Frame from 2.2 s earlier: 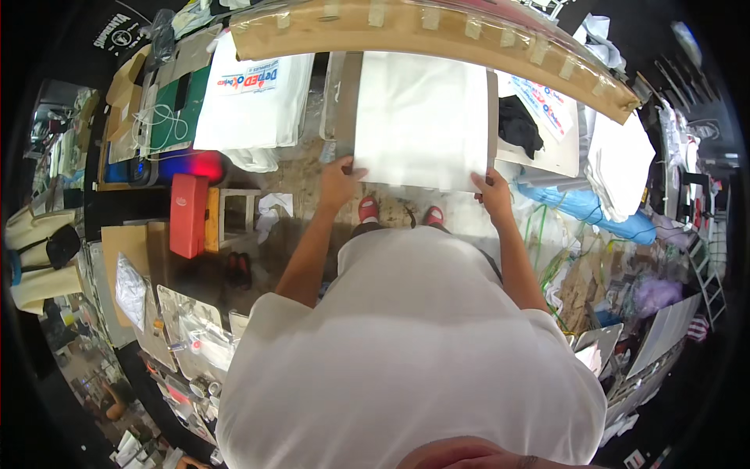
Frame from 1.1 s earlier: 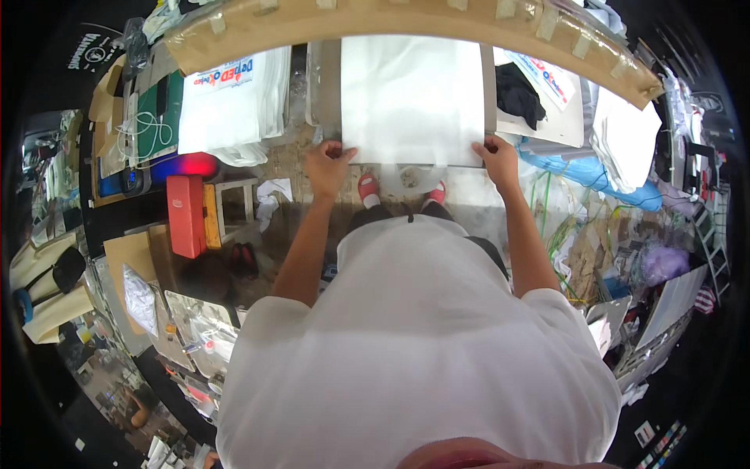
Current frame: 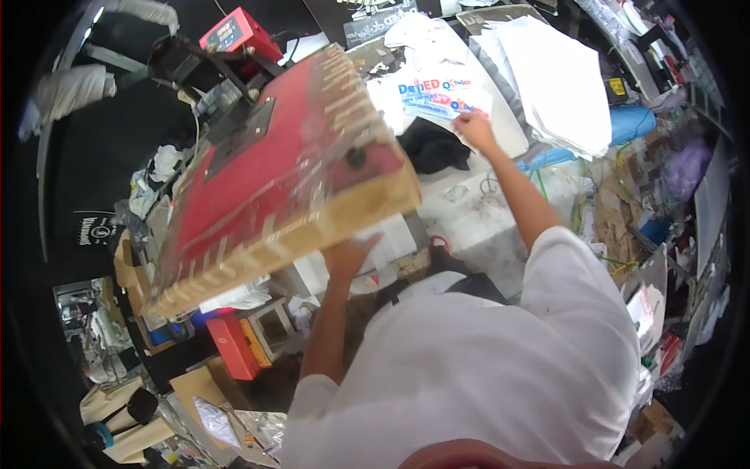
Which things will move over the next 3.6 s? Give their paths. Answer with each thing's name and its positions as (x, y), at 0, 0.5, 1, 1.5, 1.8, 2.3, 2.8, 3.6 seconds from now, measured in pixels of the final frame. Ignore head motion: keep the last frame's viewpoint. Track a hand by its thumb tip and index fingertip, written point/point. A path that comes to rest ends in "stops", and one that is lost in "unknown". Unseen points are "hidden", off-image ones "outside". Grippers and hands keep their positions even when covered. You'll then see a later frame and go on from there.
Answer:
clear DepED logo transfer film: (441, 97) (422, 89) (428, 69) (365, 253) (331, 271) (320, 250) (317, 198) (326, 193)
left hand: (381, 239)/(339, 211) (376, 243)/(335, 209) (380, 239)/(342, 205) (358, 211)/(374, 194) (335, 232)/(341, 208) (285, 246)/(291, 250) (355, 226)/(333, 206) (356, 230)/(334, 208)
right hand: (450, 124)/(454, 126) (423, 90)/(417, 71) (439, 76)/(433, 70) (426, 233)/(411, 233) (412, 261)/(391, 260) (367, 228)/(368, 225) (368, 173)/(370, 172) (364, 225)/(369, 193)

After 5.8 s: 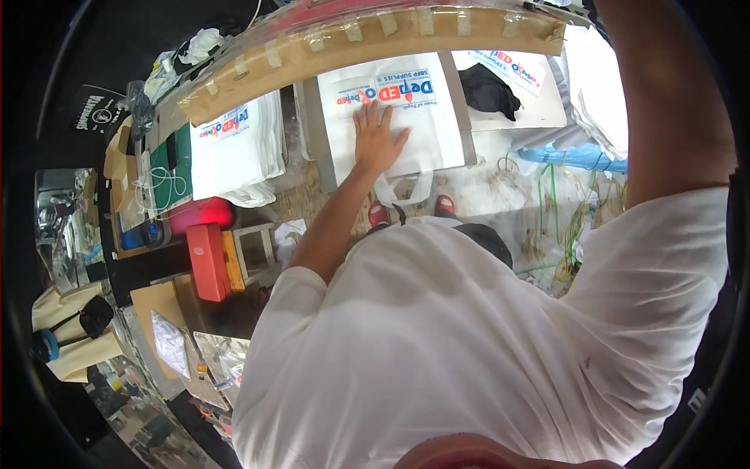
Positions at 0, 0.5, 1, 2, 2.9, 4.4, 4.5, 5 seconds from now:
red heat press lid with handle: hidden (241, 141) (311, 102) (362, 101) (362, 116) (389, 87) (389, 90) (383, 102)
gray-brown sheet: hidden hidden (425, 422) (425, 422) (461, 412) (468, 425) (468, 425) (453, 414)
left hand: (408, 130)/(389, 105) (417, 295)/(440, 264) (436, 142)/(417, 104) (371, 278)/(372, 278) (432, 337)/(424, 355) (452, 343)/(440, 352) (452, 355)/(446, 357) (450, 414)/(447, 425)

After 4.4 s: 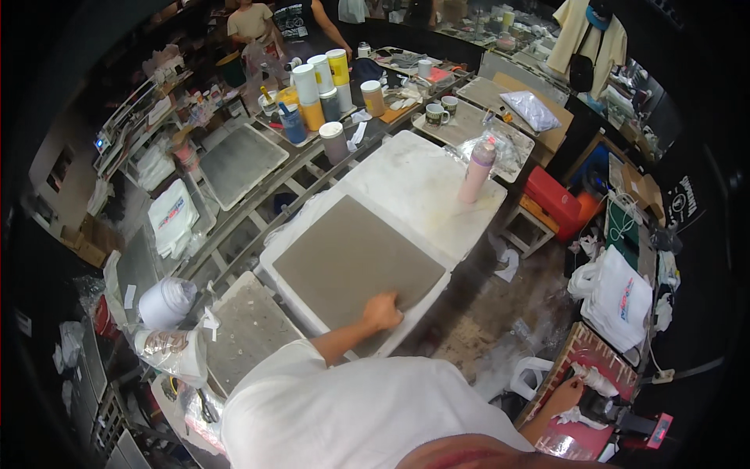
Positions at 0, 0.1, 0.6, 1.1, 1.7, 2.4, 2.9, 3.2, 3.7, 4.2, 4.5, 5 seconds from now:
red heat press lid with handle: (586, 405) (584, 404) (583, 396) (585, 402) (582, 401) (584, 398) (587, 386) (587, 384) (584, 397) (582, 397) (584, 392) (587, 394)
gray-brown sheet: (355, 267) (356, 267) (335, 251) (334, 252) (338, 253) (336, 248) (332, 244) (329, 245) (323, 248) (329, 251) (335, 250) (375, 253)
left hand: (397, 313)/(393, 296) (387, 303)/(385, 295) (321, 241)/(308, 226) (331, 256)/(305, 249) (335, 262)/(317, 255) (316, 235)/(309, 232) (313, 237)/(307, 236) (315, 238)/(304, 233) (353, 259)/(334, 244) (370, 255)/(348, 240) (364, 243)/(337, 236) (527, 303)/(516, 305)
right hand: (580, 375)/(579, 378) (579, 375)/(579, 378) (580, 371)/(580, 376) (580, 375)/(581, 378) (580, 375)/(581, 379) (582, 375)/(583, 380) (584, 376)/(584, 381) (582, 376)/(581, 379) (579, 368)/(582, 374) (576, 372)/(582, 374) (573, 372)/(575, 376) (564, 366)/(565, 370)

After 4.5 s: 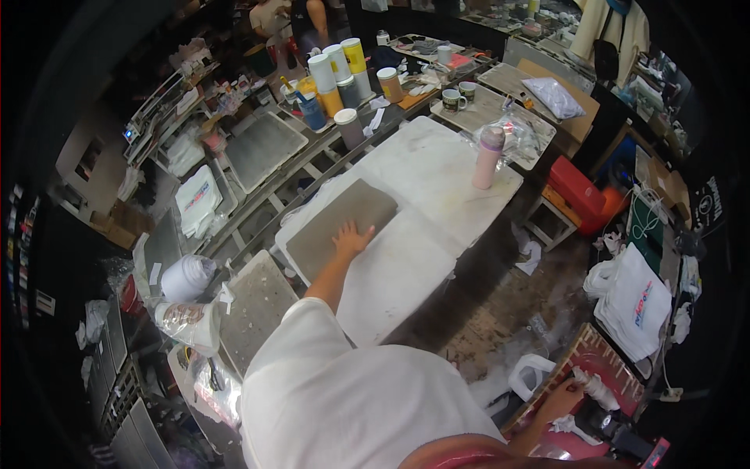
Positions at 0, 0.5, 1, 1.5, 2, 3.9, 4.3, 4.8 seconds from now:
red heat press lid with handle: (582, 405) (592, 404) (600, 412) (585, 412) (587, 422) (635, 417) stops
gray-brown sheet: (341, 231) (373, 234) hidden hidden hidden hidden hidden hidden
black cloth: hidden hidden outside outside outside (460, 451) (460, 428) (528, 412)
left hand: (375, 227)/(351, 219) (531, 300)/(520, 301) (599, 429)/(618, 412) (598, 425)/(594, 418) (597, 419)/(595, 409) (500, 390)/(496, 392) (474, 427)/(481, 454) (540, 389)/(562, 400)
right hand: (574, 380)/(576, 385) (564, 373)/(565, 378) (568, 378)/(561, 392) (565, 367)/(559, 387) (564, 357)/(554, 376) (457, 460)/(464, 463) (468, 443)/(473, 436) (541, 411)/(543, 421)

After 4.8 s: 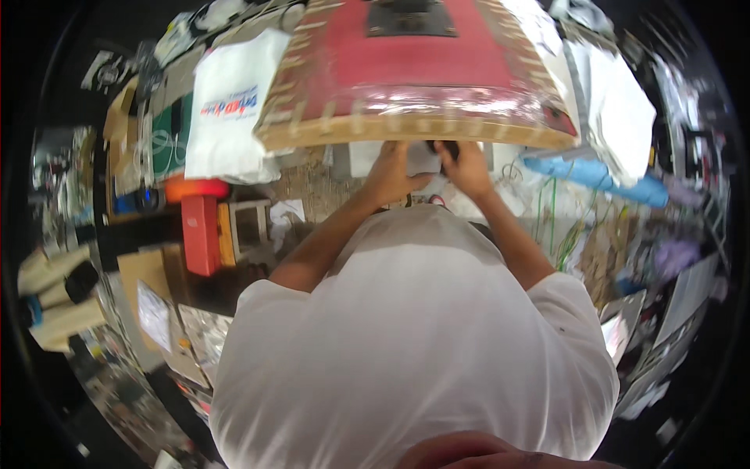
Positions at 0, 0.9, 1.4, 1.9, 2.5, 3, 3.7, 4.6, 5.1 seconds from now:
black cloth: (448, 149) (390, 107) (380, 94) (446, 94) (463, 79) (443, 72) (372, 94) (376, 75) (408, 68)
left hand: (427, 175)/(417, 133) (401, 184)/(388, 152) (402, 182)/(388, 152) (394, 185)/(381, 152) (391, 185)/(377, 152) (387, 186)/(376, 153) (369, 135)/(356, 114) (371, 128)/(363, 109) (379, 136)/(365, 110)
right hand: (443, 145)/(449, 128) (384, 104)/(385, 92) (375, 93)/(372, 85) (441, 98)/(436, 93) (453, 84)/(454, 76) (435, 75)/(437, 72) (373, 98)/(368, 89) (375, 99)/(372, 74) (401, 80)/(404, 66)

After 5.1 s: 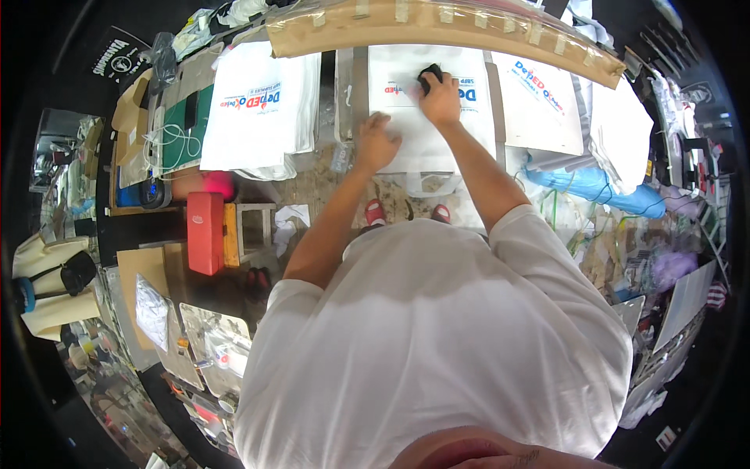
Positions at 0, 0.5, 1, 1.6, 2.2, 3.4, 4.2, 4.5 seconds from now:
white tote bag: (429, 110) (435, 111) (435, 112) (392, 116) (242, 117) (289, 113) stops
clear DepED logo transfer film: (429, 91) (438, 93) (441, 92) (393, 101) (231, 108) hidden hidden hidden
black cloth: (430, 77) (539, 148) (529, 160) (520, 131) stops
left hand: (400, 140)/(388, 114) (387, 162)/(366, 144) (362, 148)/(353, 150) (347, 159)/(347, 162) (223, 159)/(222, 173) (306, 161)/(301, 173) (428, 171)/(422, 173) (442, 162)/(438, 163)
right hand: (423, 89)/(427, 75) (543, 131)/(547, 134) (525, 152)/(530, 146) (435, 140)/(440, 132) (290, 118)/(299, 115) (522, 117)/(518, 118) (551, 105)/(557, 110) (562, 105)/(564, 107)

